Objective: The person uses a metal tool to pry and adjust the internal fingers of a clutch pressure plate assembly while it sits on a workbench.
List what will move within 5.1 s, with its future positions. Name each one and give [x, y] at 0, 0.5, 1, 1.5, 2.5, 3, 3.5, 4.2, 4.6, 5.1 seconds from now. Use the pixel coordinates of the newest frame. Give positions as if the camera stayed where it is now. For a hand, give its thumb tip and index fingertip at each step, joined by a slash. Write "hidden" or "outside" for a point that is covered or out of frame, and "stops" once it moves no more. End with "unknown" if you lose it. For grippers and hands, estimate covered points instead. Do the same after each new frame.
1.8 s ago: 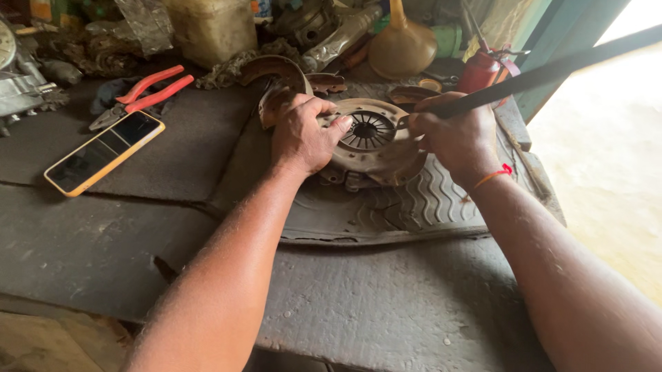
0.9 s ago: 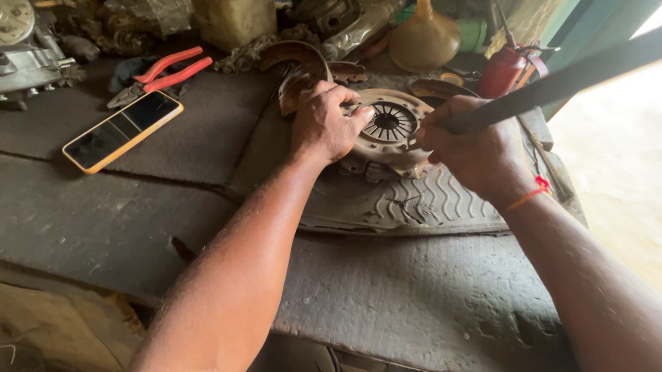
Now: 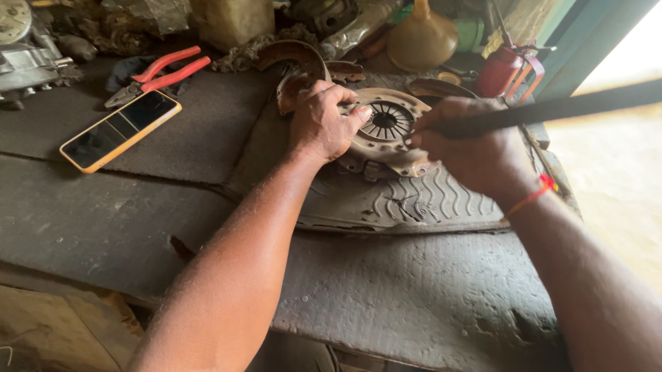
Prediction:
long flat dark metal blade: [540, 114] [548, 113] [565, 109] [547, 96] [551, 82] [547, 87] [545, 96] [544, 99] [537, 100] [537, 113]
right hand: [421, 138]/[421, 133] [433, 137]/[435, 126] [454, 122]/[454, 115] [437, 110]/[439, 105] [438, 114]/[438, 112] [441, 113]/[440, 116] [443, 114]/[444, 109] [441, 109]/[442, 108] [442, 117]/[440, 116] [426, 125]/[426, 124]

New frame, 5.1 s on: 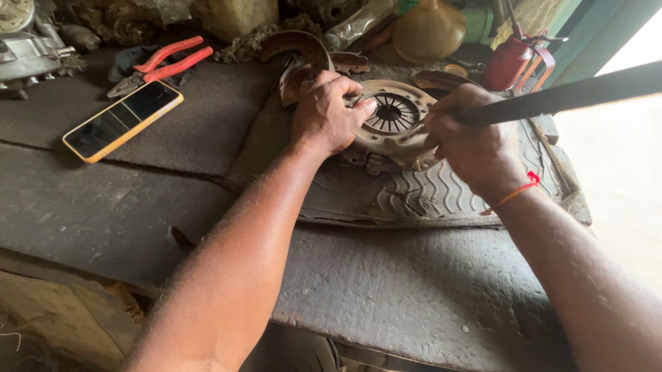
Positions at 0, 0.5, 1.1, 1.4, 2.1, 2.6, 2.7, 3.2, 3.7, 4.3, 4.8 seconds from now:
round metal clutch pressure plate: [388, 117] [389, 119] [396, 118] [400, 117] [400, 119] [392, 130] [391, 130] [382, 133] [383, 129] [380, 129] [380, 119]
long flat dark metal blade: [546, 101] [562, 88] [579, 99] [585, 85] [588, 77] [609, 77] [613, 72] [557, 74] [552, 78] [520, 83] [570, 52]
left hand: [372, 104]/[357, 92] [384, 186]/[395, 116] [442, 168]/[392, 112] [416, 160]/[399, 98] [432, 179]/[405, 125] [438, 189]/[390, 134] [430, 185]/[388, 126] [357, 80]/[334, 84] [364, 95]/[341, 96] [362, 105]/[356, 87] [353, 97]/[349, 84]
right hand: [431, 115]/[431, 114] [447, 114]/[447, 113] [470, 105]/[470, 107] [459, 109]/[460, 110] [473, 109]/[470, 106] [480, 106]/[480, 103] [475, 109]/[476, 108] [457, 131]/[456, 124] [454, 123]/[452, 120] [463, 150]/[459, 153] [502, 77]/[486, 79]

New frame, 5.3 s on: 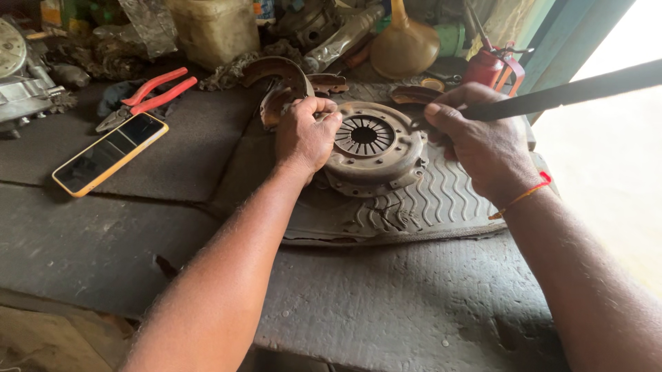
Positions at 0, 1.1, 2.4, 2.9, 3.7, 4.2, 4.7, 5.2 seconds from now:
long flat dark metal blade: [538, 101] [516, 110] [519, 103] [513, 117] [527, 118] [521, 127] [521, 123] [504, 125]
right hand: [430, 106]/[430, 108] [410, 117]/[405, 112] [410, 117]/[410, 112] [411, 117]/[412, 111] [415, 120]/[419, 115] [413, 123]/[415, 119] [409, 121]/[409, 113] [415, 124]/[411, 117]

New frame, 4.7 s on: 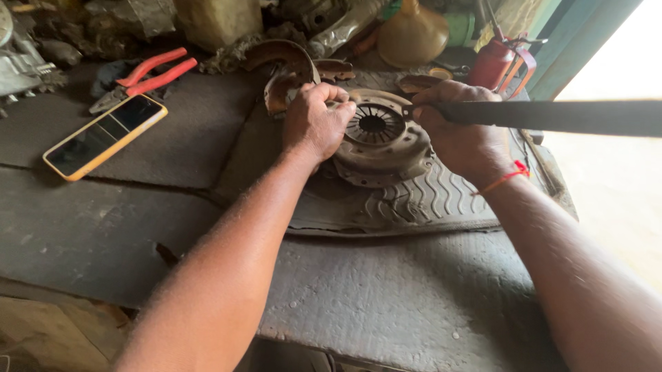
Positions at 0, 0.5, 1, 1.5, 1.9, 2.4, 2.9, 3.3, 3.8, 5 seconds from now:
long flat dark metal blade: [536, 116] [518, 117] [538, 99] [546, 113] [549, 116] [542, 131] [530, 106] [537, 105] [531, 115] [528, 105]
right hand: [420, 111]/[420, 104] [426, 114]/[422, 108] [430, 103]/[430, 99] [426, 115]/[423, 115] [417, 124]/[417, 124] [411, 130]/[408, 131] [414, 130]/[416, 126] [431, 124]/[430, 120] [417, 142]/[416, 131] [420, 135]/[416, 129]

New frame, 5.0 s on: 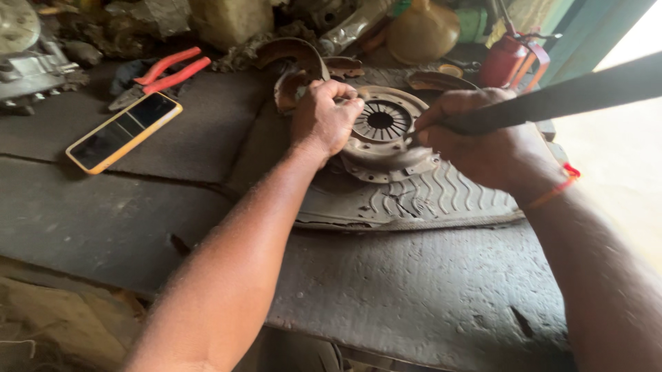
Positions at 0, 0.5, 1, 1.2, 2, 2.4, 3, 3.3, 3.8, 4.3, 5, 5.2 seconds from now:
long flat dark metal blade: [538, 105] [535, 125] [529, 132] [501, 108] [513, 120] [525, 121] [535, 96] [527, 107] [512, 112] [528, 100] [521, 90] [523, 96]
right hand: [427, 136]/[423, 129] [427, 138]/[426, 128] [432, 143]/[422, 128] [422, 140]/[417, 129] [424, 136]/[423, 130] [414, 146]/[410, 141] [429, 133]/[426, 124] [435, 142]/[431, 137] [406, 149]/[402, 138] [409, 145]/[404, 137] [413, 140]/[410, 129] [413, 142]/[409, 132]

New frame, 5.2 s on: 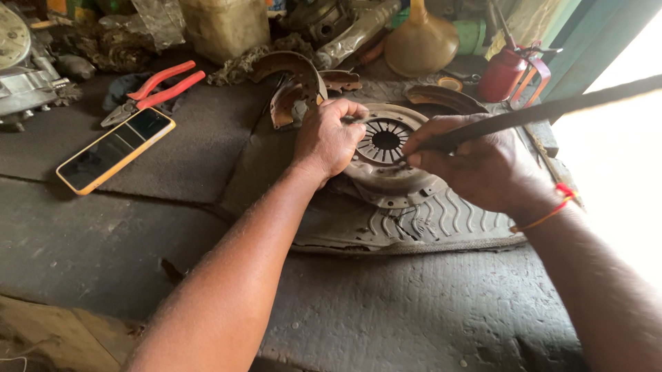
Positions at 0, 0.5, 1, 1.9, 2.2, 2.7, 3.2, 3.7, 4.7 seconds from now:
long flat dark metal blade: [528, 115] [516, 107] [509, 127] [501, 145] [499, 119] [509, 120] [512, 115] [507, 123] [486, 132]
right hand: [413, 160]/[409, 150] [403, 166]/[397, 155] [397, 174]/[393, 160] [388, 164]/[385, 154] [389, 164]/[387, 150] [415, 155]/[411, 142] [422, 159]/[418, 146] [398, 161]/[394, 150] [412, 163]/[414, 160]

